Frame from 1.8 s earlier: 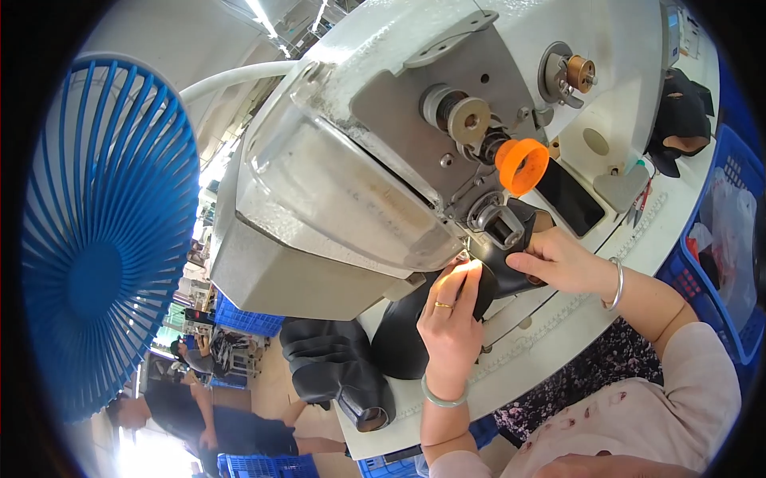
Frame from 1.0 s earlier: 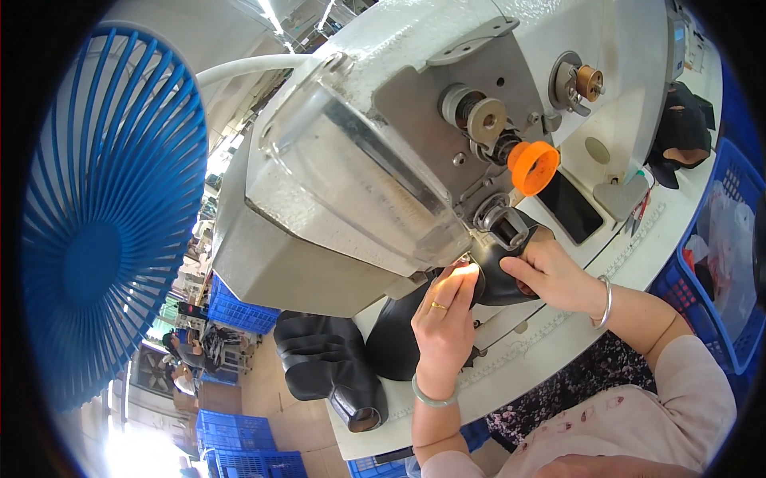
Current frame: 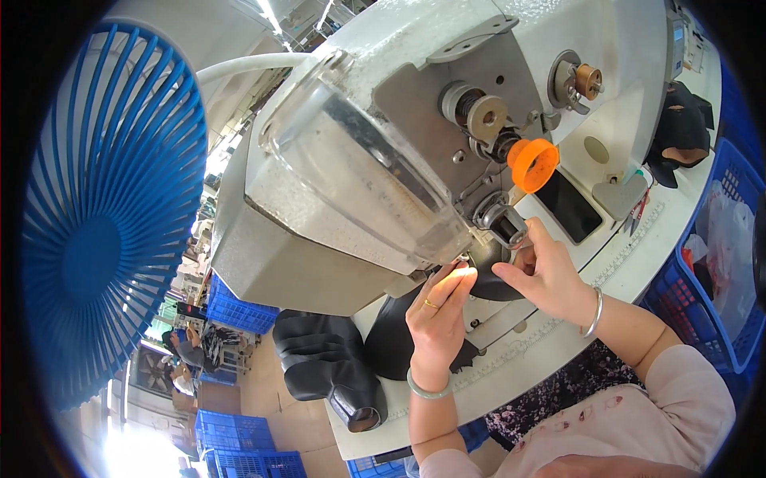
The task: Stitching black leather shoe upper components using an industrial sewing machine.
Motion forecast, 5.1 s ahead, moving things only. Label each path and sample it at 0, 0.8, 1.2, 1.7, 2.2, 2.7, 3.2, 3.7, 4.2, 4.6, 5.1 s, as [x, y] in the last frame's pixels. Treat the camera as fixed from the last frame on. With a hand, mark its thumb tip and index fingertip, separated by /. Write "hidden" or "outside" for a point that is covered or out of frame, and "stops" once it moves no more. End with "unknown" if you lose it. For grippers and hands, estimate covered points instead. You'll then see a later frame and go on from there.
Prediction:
black leather shoe upper: [488, 276] [495, 279] [506, 273] [507, 271] [505, 266] [493, 267] [492, 259] [468, 269] [470, 273] [524, 284] [518, 346]
left hand: [464, 289]/[473, 274] [459, 285]/[469, 271] [457, 285]/[468, 271] [459, 289]/[469, 274] [457, 287]/[467, 273] [461, 290]/[470, 273] [458, 284]/[466, 271] [449, 279]/[459, 270] [449, 284]/[459, 277] [513, 336]/[502, 309] [511, 394]/[490, 354]
right hand: [498, 270]/[518, 249] [492, 260]/[505, 224] [488, 243]/[492, 221] [489, 243]/[489, 222] [493, 242]/[492, 219] [520, 258]/[498, 256] [509, 248]/[491, 247] [499, 236]/[488, 233] [508, 252]/[495, 220] [535, 374]/[540, 353] [568, 356]/[545, 326]

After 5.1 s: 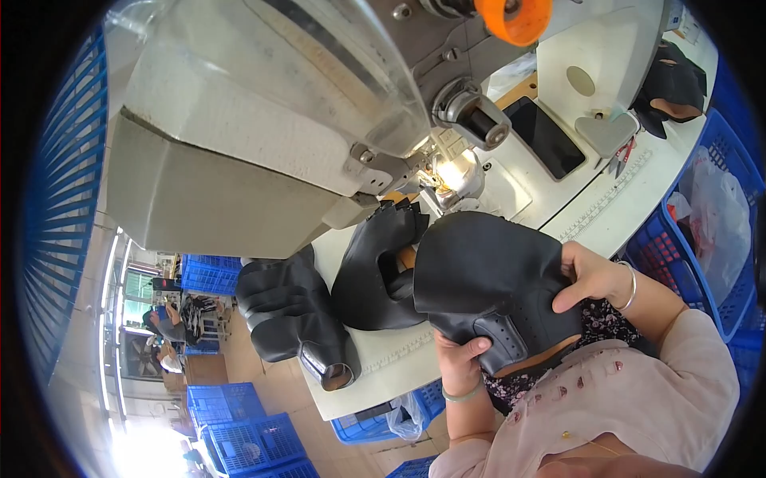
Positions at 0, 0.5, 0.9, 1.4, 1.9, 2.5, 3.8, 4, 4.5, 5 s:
black leather shoe upper: [497, 287] [494, 301] [389, 346] [310, 338] [315, 330] [316, 328] [307, 341] stops
black smartphone: [545, 139] [545, 139] [545, 139] [565, 175] [671, 163] [647, 153] stops
U-shaped black leather vamp piece: [361, 281] [361, 281] [361, 281] [361, 281] [361, 281] [361, 281] [435, 286] [456, 289] [466, 276] [470, 272]
black leather quarter piece with tan lining: [674, 90] [674, 90] [674, 90] [674, 90] [674, 90] [675, 92] [498, 195] [491, 192] [484, 208] [483, 205]
left hand: [490, 341]/[466, 297] [494, 330]/[460, 297] [367, 377]/[337, 361] [288, 359]/[296, 357] [273, 369]/[259, 375] [317, 347]/[302, 348] [424, 257]/[402, 216] [455, 261]/[440, 215] [462, 246]/[445, 207] [460, 238]/[444, 205]
right hand: [554, 301]/[526, 266] [542, 304]/[516, 284] [537, 218]/[530, 179] [593, 209]/[591, 146] [665, 195]/[689, 172] [672, 127]/[676, 124] [508, 204]/[494, 205] [494, 208]/[483, 204] [497, 211]/[478, 212] [493, 207]/[474, 209]

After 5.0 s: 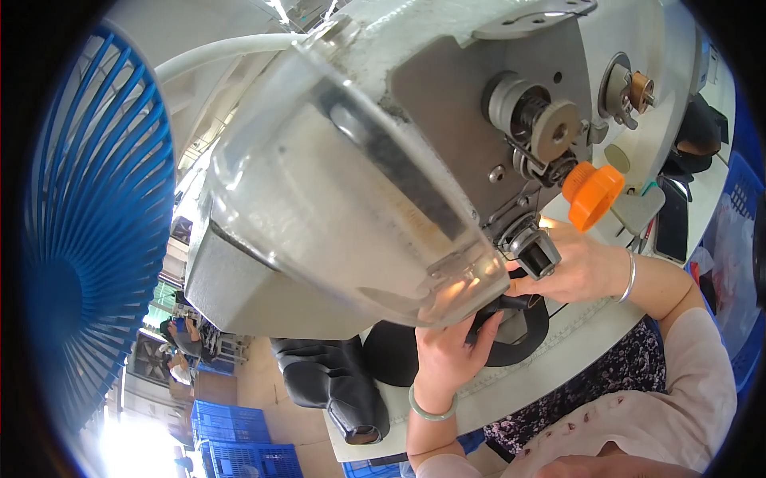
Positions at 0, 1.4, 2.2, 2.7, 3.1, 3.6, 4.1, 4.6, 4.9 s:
U-shaped black leather vamp piece: [503, 351] [509, 366] [502, 356] [501, 355] [502, 357] [505, 348] [523, 353] [528, 343] [505, 334]
black leather quarter piece with tan lining: [521, 293] [523, 293] [517, 301] [509, 297] [508, 296] [504, 289] [516, 288] [513, 282] [510, 276]
left hand: [494, 314]/[484, 285] [463, 314]/[479, 285] [462, 306]/[479, 279] [465, 308]/[479, 283] [463, 311]/[474, 281] [466, 307]/[478, 278] [490, 305]/[479, 275] [491, 308]/[475, 284] [488, 321]/[487, 303]
right hand: [528, 287]/[511, 290] [513, 293]/[530, 328] [501, 277]/[530, 310] [501, 265]/[528, 302] [500, 266]/[526, 300] [497, 257]/[523, 249] [500, 254]/[504, 225] [501, 250]/[503, 229] [527, 236]/[526, 236]

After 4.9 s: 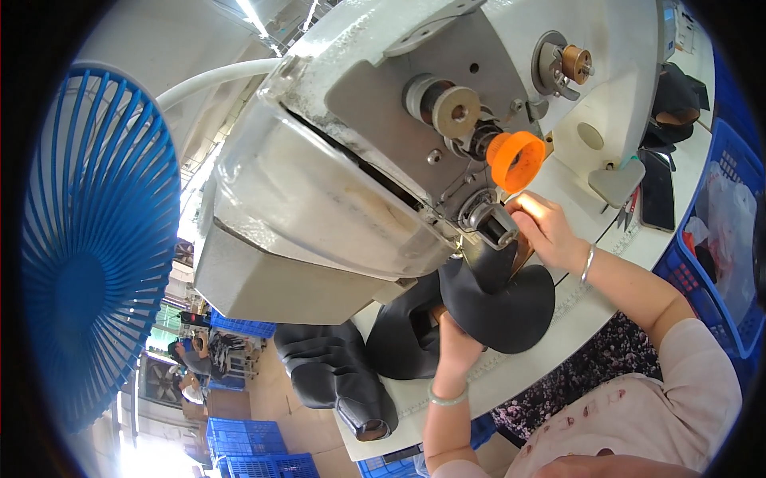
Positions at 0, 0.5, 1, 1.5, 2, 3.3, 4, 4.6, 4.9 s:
U-shaped black leather vamp piece: [500, 320] [517, 347] [510, 338] [522, 328] [514, 316] [532, 298] [531, 301] [535, 300] [534, 295]
black leather quarter piece with tan lining: [493, 261] [509, 269] [519, 268] [514, 268] [508, 266] [511, 254] [514, 244] [525, 237] [527, 235]
left hand: [480, 308]/[478, 291] [518, 291]/[506, 264] [447, 347]/[474, 315] [504, 333]/[503, 323] [458, 301]/[468, 272] [465, 304]/[470, 270] [475, 301]/[469, 272] [468, 315]/[474, 274] [469, 312]/[474, 271]
right hand: [507, 221]/[508, 222] [513, 224]/[508, 222] [507, 260]/[512, 239] [503, 251]/[505, 244] [503, 247]/[510, 243] [490, 225]/[506, 230] [488, 221]/[495, 222] [488, 219]/[494, 212] [490, 216]/[498, 211]

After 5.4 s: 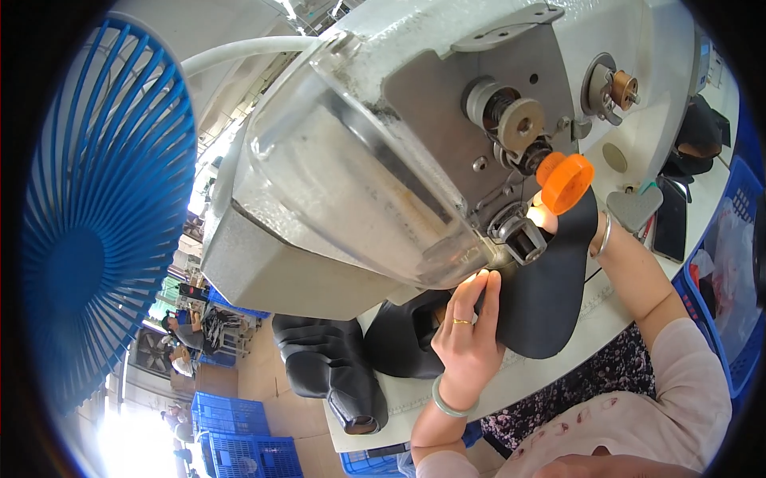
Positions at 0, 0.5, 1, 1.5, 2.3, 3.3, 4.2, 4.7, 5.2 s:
U-shaped black leather vamp piece: [545, 301] [537, 318] [540, 309] [533, 314] [514, 319] [530, 304] [520, 312] [495, 329] [514, 325]
black leather quarter piece with tan lining: [541, 245] [550, 251] [550, 248] [549, 255] [540, 266] [533, 263] [523, 267] [525, 283] [523, 281]
left hand: [485, 314]/[495, 274] [498, 311]/[493, 278] [482, 312]/[492, 276] [473, 317]/[487, 273] [467, 307]/[476, 273] [486, 320]/[486, 282] [475, 324]/[492, 281] [485, 319]/[489, 281] [480, 321]/[497, 283]
right hand: [507, 219]/[505, 216] [507, 220]/[505, 219] [505, 220]/[506, 218] [508, 218]/[517, 219] [516, 218]/[529, 224] [515, 232]/[522, 229] [517, 231]/[528, 235] [511, 233]/[521, 228] [512, 233]/[520, 230]

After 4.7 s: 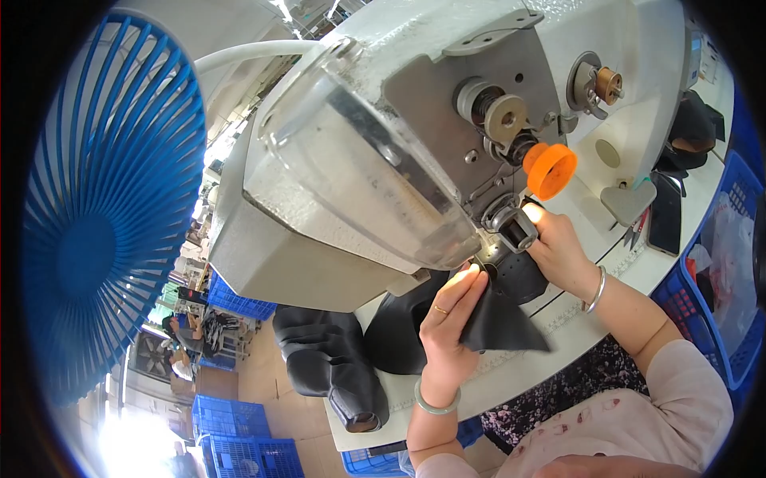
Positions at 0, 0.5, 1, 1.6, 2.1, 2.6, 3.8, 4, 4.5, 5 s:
U-shaped black leather vamp piece: [493, 323] [512, 318] [510, 319] [505, 320] [497, 317] [504, 312] [497, 305] [498, 308] [496, 298] [495, 295]
black leather quarter piece with tan lining: [522, 277] [519, 275] [517, 274] [516, 274] [516, 273] [516, 268] [514, 264] [514, 266] [509, 258] [507, 256]
left hand: [483, 313]/[486, 275] [478, 315]/[494, 277] [477, 308]/[490, 273] [469, 316]/[488, 275] [473, 309]/[482, 273] [466, 314]/[485, 273] [457, 314]/[483, 271] [460, 314]/[487, 272] [455, 311]/[482, 268] [445, 305]/[466, 264]
right hand: [507, 228]/[517, 223] [508, 228]/[515, 225] [508, 226]/[519, 226] [506, 227]/[524, 232] [505, 220]/[520, 228] [502, 221]/[516, 223] [499, 215]/[512, 217] [498, 218]/[511, 217] [497, 215]/[508, 207] [498, 209]/[506, 200]

